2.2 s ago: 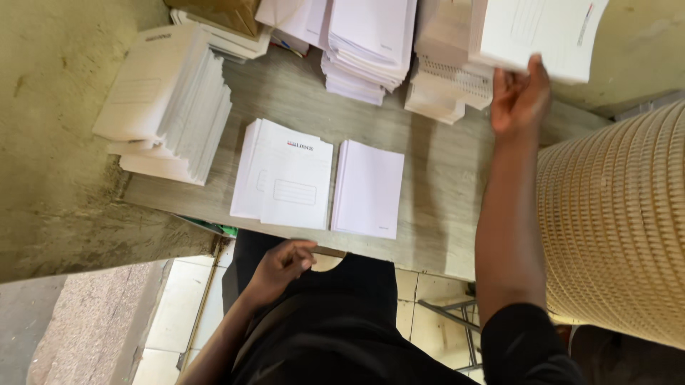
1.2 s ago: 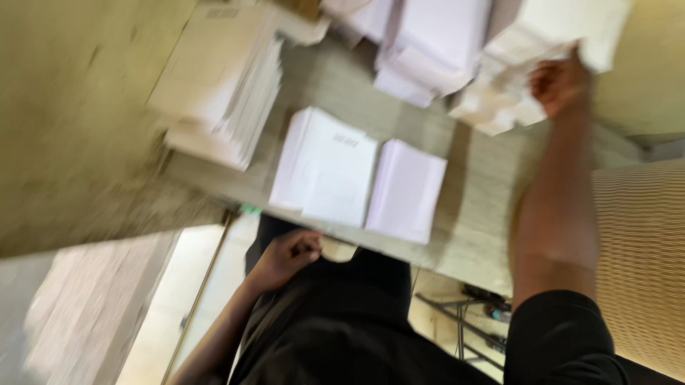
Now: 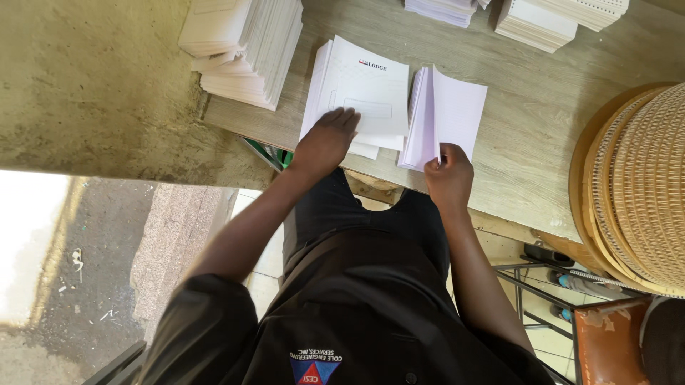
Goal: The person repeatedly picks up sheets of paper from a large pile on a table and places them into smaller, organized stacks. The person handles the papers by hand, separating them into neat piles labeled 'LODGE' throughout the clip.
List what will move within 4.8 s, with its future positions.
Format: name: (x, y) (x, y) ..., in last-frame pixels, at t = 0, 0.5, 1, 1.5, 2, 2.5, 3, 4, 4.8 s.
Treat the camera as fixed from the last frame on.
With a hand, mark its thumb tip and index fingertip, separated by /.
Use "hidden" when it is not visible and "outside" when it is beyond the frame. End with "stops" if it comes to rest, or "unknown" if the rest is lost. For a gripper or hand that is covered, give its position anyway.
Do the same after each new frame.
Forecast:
white LODGE cover: (368, 91) (383, 98) (414, 127) (517, 158) (523, 159) stops
lavender lined paper insert: (456, 118) (382, 140) hidden hidden hidden hidden hidden hidden hidden
white LODGE cover: hidden hidden (365, 100) (365, 100) (365, 100) (371, 86) (368, 108) (374, 86) (388, 94)
lavender lined paper insert: hidden (472, 129) (472, 129) (472, 129) (472, 129) (477, 126) (469, 131) (440, 113) hidden
left hand: (355, 140)/(359, 124) (345, 128)/(339, 111) (379, 147)/(371, 134) (359, 149)/(371, 100) (334, 151)/(350, 107) (350, 132)/(354, 116) (340, 148)/(353, 116) (349, 130)/(357, 118) (352, 136)/(346, 115)
right hand: (435, 164)/(434, 157) (360, 145)/(358, 142) (442, 157)/(447, 140) (520, 174)/(549, 161) (408, 158)/(425, 143) (434, 162)/(434, 159) (433, 163)/(435, 160) (410, 142)/(408, 144) (424, 160)/(440, 131)

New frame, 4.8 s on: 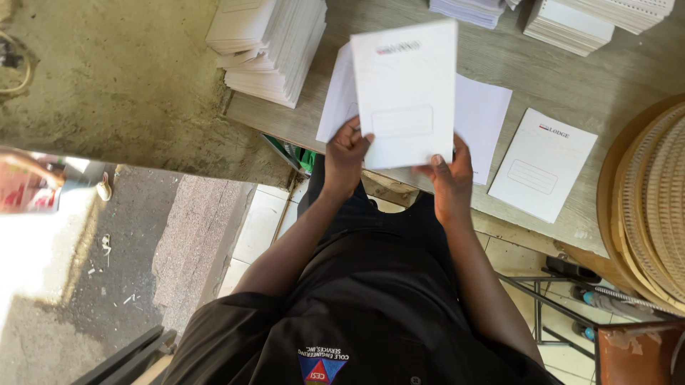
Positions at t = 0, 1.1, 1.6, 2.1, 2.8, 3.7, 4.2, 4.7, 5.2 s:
white LODGE cover: (405, 94) (547, 156) (547, 156) (547, 156) (547, 156) hidden hidden hidden hidden
white LODGE cover: hidden (378, 108) (378, 108) (378, 108) (380, 107) (577, 144) (552, 169) stops
lavender lined paper insert: (479, 126) (479, 126) (479, 126) (479, 129) (432, 142) hidden hidden hidden hidden
white LODGE cover: hidden hidden hidden hidden hidden (388, 107) (388, 107) (385, 101) (406, 96)
lavender lined paper insert: hidden hidden hidden hidden (483, 120) (483, 120) (483, 120) (481, 117) (420, 137)
left hand: (366, 135)/(362, 114) (340, 158)/(358, 119) (346, 158)/(356, 124) (352, 154)/(357, 126) (345, 156)/(353, 133) (422, 209)/(434, 184) (362, 162)/(379, 110) (365, 153)/(370, 123) (383, 144)/(369, 111)
right hand: (438, 161)/(457, 133) (422, 160)/(442, 144) (463, 158)/(492, 143) (494, 154)/(500, 158) (458, 164)/(462, 167) (589, 173)/(606, 160) (452, 158)/(470, 143) (436, 163)/(443, 153) (388, 136)/(391, 137)

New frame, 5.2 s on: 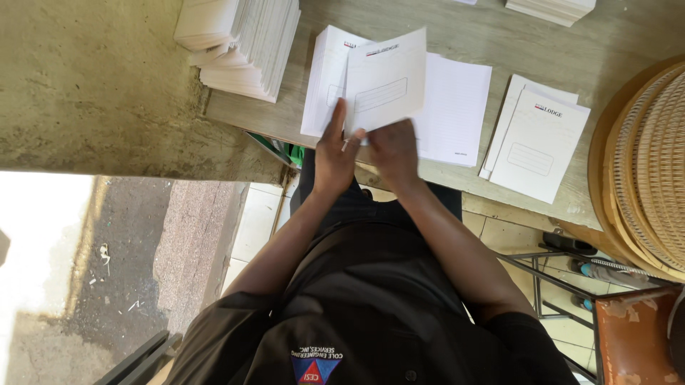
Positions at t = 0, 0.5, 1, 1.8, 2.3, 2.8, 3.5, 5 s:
white LODGE cover: (386, 81) (363, 76) (574, 121) (538, 141) (538, 141) (538, 141) hidden hidden
white LODGE cover: (332, 80) (332, 80) (332, 80) (332, 80) (363, 81) (366, 109) (540, 141) (540, 141)
lavender lined paper insert: (455, 111) (455, 111) (455, 111) (455, 111) (445, 103) (401, 150) hidden hidden
left hand: (367, 133)/(351, 100) (346, 116)/(344, 99) (412, 181)/(423, 167) (335, 140)/(342, 100) (353, 132)/(352, 112) (355, 123)/(356, 114) (367, 131)/(369, 105) (340, 123)/(344, 109)
right hand: (373, 124)/(375, 125) (405, 162)/(411, 151) (580, 160)/(604, 133) (412, 148)/(433, 132) (421, 139)/(418, 137) (352, 164)/(351, 166) (574, 154)/(595, 130) (440, 147)/(441, 146)

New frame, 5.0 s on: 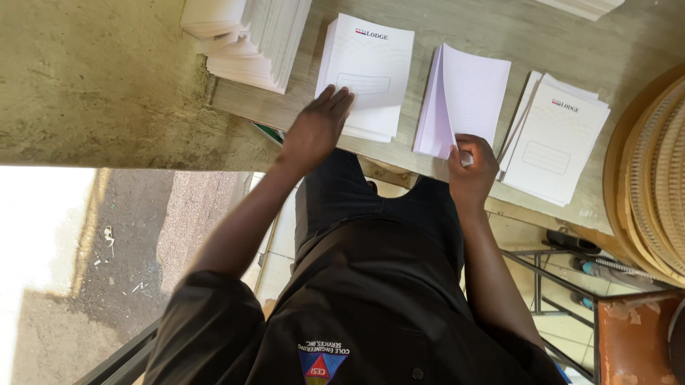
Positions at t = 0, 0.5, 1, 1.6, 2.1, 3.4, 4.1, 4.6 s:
white LODGE cover: (369, 75) (377, 84) (449, 131) (562, 147) (562, 147) (562, 147) hidden hidden
lavender lined paper insert: (473, 103) (395, 134) (471, 56) hidden hidden hidden hidden hidden
white LODGE cover: hidden hidden (372, 86) (372, 86) (372, 86) (435, 127) (567, 150) (567, 150)
lavender lined paper insert: hidden (465, 107) (465, 107) (465, 107) (465, 107) (445, 51) hidden hidden
lavender lined paper insert: hidden hidden hidden hidden hidden (513, 113) (513, 113) (497, 105)
left hand: (350, 118)/(354, 104) (336, 109)/(323, 91) (414, 148)/(415, 133) (359, 108)/(359, 74) (341, 138)/(344, 85) (405, 135)/(396, 116) (352, 133)/(357, 67) (346, 136)/(347, 96)
right hand: (451, 146)/(453, 146) (362, 137)/(362, 139) (479, 147)/(495, 124) (520, 143)/(533, 134) (422, 142)/(443, 126) (450, 151)/(462, 128) (460, 144)/(483, 123) (435, 148)/(444, 138)

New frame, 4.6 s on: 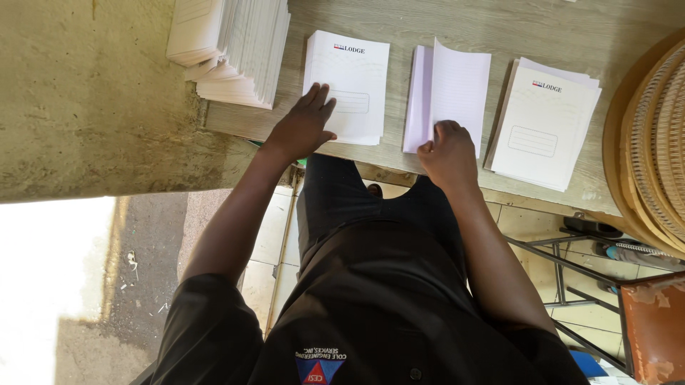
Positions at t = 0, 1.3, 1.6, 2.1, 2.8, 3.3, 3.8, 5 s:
white LODGE cover: (349, 87) (474, 114) (544, 128) (541, 130) (541, 130) (541, 130) (541, 130) hidden
lavender lined paper insert: (459, 94) (493, 45) hidden hidden hidden hidden hidden hidden
white LODGE cover: hidden (347, 91) (347, 91) (347, 91) (348, 83) (352, 72) (360, 97) (544, 124)
lavender lined paper insert: hidden hidden (448, 101) (448, 101) (448, 101) (451, 96) (384, 144) hidden
left hand: (334, 142)/(332, 102) (411, 155)/(414, 125) (366, 139)/(371, 115) (329, 147)/(330, 88) (334, 132)/(330, 103) (328, 128)/(328, 106) (323, 129)/(318, 110) (328, 144)/(334, 95)
right hand: (424, 143)/(432, 133) (501, 136)/(516, 114) (564, 148)/(568, 149) (400, 142)/(432, 121) (408, 142)/(432, 131) (424, 150)/(434, 140) (342, 149)/(345, 156) (432, 141)/(461, 112)

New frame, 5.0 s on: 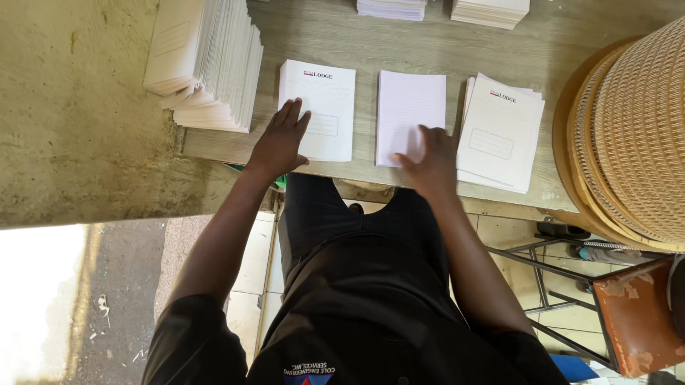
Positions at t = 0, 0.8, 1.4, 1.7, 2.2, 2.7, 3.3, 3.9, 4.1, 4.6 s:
white LODGE cover: (320, 111) (318, 91) (332, 129) (400, 124) (497, 134) (497, 135) (497, 135) (497, 135) hidden hidden
lavender lined paper insert: (412, 117) (412, 112) (407, 77) (403, 55) hidden hidden hidden hidden hidden hidden
white LODGE cover: hidden hidden hidden (317, 110) (317, 110) (317, 110) (344, 103) (398, 126) (518, 102) (497, 133)
lavender lined paper insert: hidden hidden (412, 119) (412, 119) (412, 119) (412, 119) (366, 141) (400, 55) (546, 32) hidden
left hand: (305, 163)/(308, 116) (308, 140)/(306, 115) (321, 143)/(319, 131) (363, 140)/(356, 119) (332, 144)/(334, 114) (304, 164)/(306, 118) (331, 148)/(325, 124) (374, 142)/(367, 133) (395, 166)/(400, 130) (315, 157)/(310, 104)
right hand: (402, 154)/(425, 126) (404, 164)/(405, 150) (333, 178)/(335, 184) (426, 143)/(444, 118) (502, 146)/(516, 131) (377, 156)/(401, 137) (348, 152)/(349, 148) (422, 137)/(433, 112) (546, 122)/(563, 105) (411, 140)/(426, 122)

